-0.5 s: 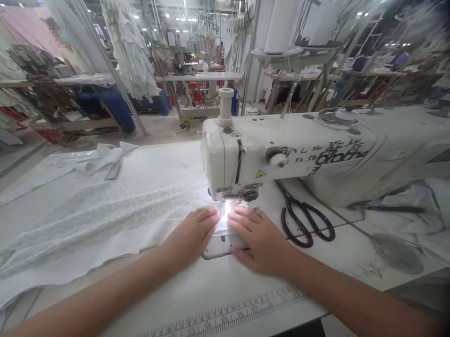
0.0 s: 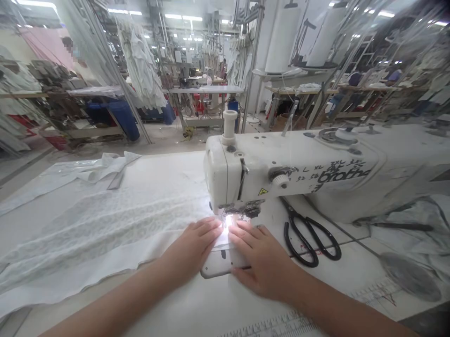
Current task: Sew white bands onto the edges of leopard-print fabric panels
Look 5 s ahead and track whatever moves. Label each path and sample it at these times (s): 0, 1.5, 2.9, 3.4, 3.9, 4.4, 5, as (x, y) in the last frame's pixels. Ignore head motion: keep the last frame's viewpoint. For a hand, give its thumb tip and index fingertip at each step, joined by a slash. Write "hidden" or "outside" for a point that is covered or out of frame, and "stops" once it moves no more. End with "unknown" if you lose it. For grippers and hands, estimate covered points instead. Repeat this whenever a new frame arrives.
black scissors: (306, 232) (302, 229) outside outside outside outside outside
leopard-print panel with white trim: (105, 243) (45, 256) outside outside outside outside outside
left hand: (215, 241)/(225, 233) (220, 216)/(226, 209) outside outside outside outside outside
right hand: (233, 269)/(226, 237) (311, 245)/(313, 237) outside outside outside outside outside

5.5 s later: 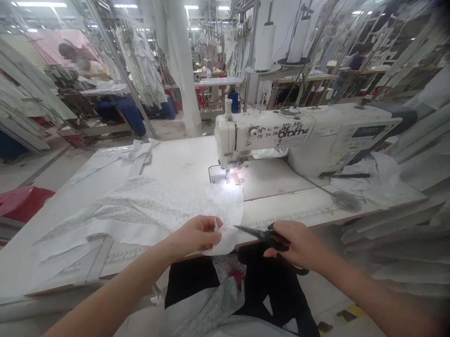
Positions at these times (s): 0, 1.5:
black scissors: (271, 241) (318, 198)
leopard-print panel with white trim: (148, 211) (174, 301)
left hand: (224, 239)/(220, 237) outside
right hand: (263, 247)/(283, 245) outside/(264, 306)

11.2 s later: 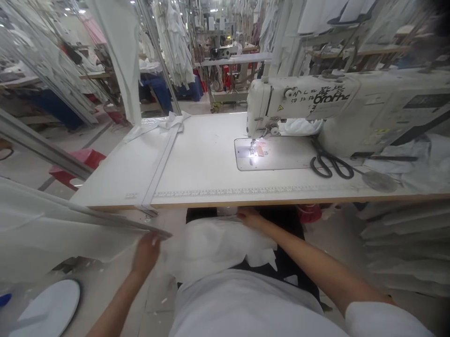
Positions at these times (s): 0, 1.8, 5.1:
leopard-print fabric panel: (214, 245) (187, 173) (221, 198)
right hand: (234, 216)/(235, 215) (224, 115)/(216, 109) (317, 260)/(292, 245)

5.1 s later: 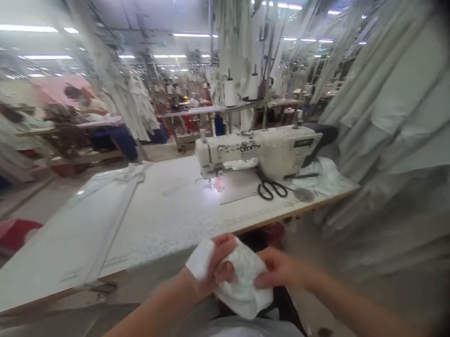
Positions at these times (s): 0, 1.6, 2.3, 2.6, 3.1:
leopard-print fabric panel: (190, 245) (184, 215) stops
white fabric band: hidden (262, 268) (282, 274) (273, 276) hidden
right hand: (257, 289)/(244, 280) (313, 257)/(312, 255) (308, 254)/(309, 259) (283, 278)/(284, 276) (283, 241)/(286, 249)

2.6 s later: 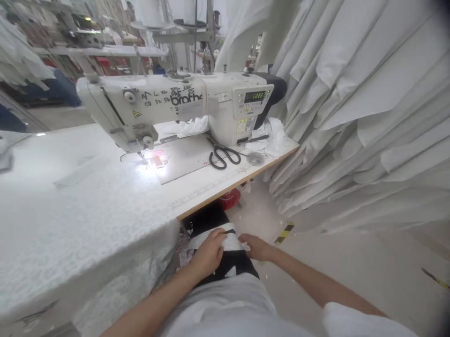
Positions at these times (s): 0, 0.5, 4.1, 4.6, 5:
leopard-print fabric panel: (95, 220) (95, 220) (88, 212) (83, 226) (84, 230)
white fabric band: (229, 242) hidden (162, 213) (165, 219) (163, 220)
left hand: (223, 247)/(232, 237) (238, 232)/(238, 222) (142, 181)/(147, 172) (146, 201)/(149, 188) (141, 184)/(144, 175)
right hand: (237, 243)/(238, 241) (231, 222)/(235, 227) unknown

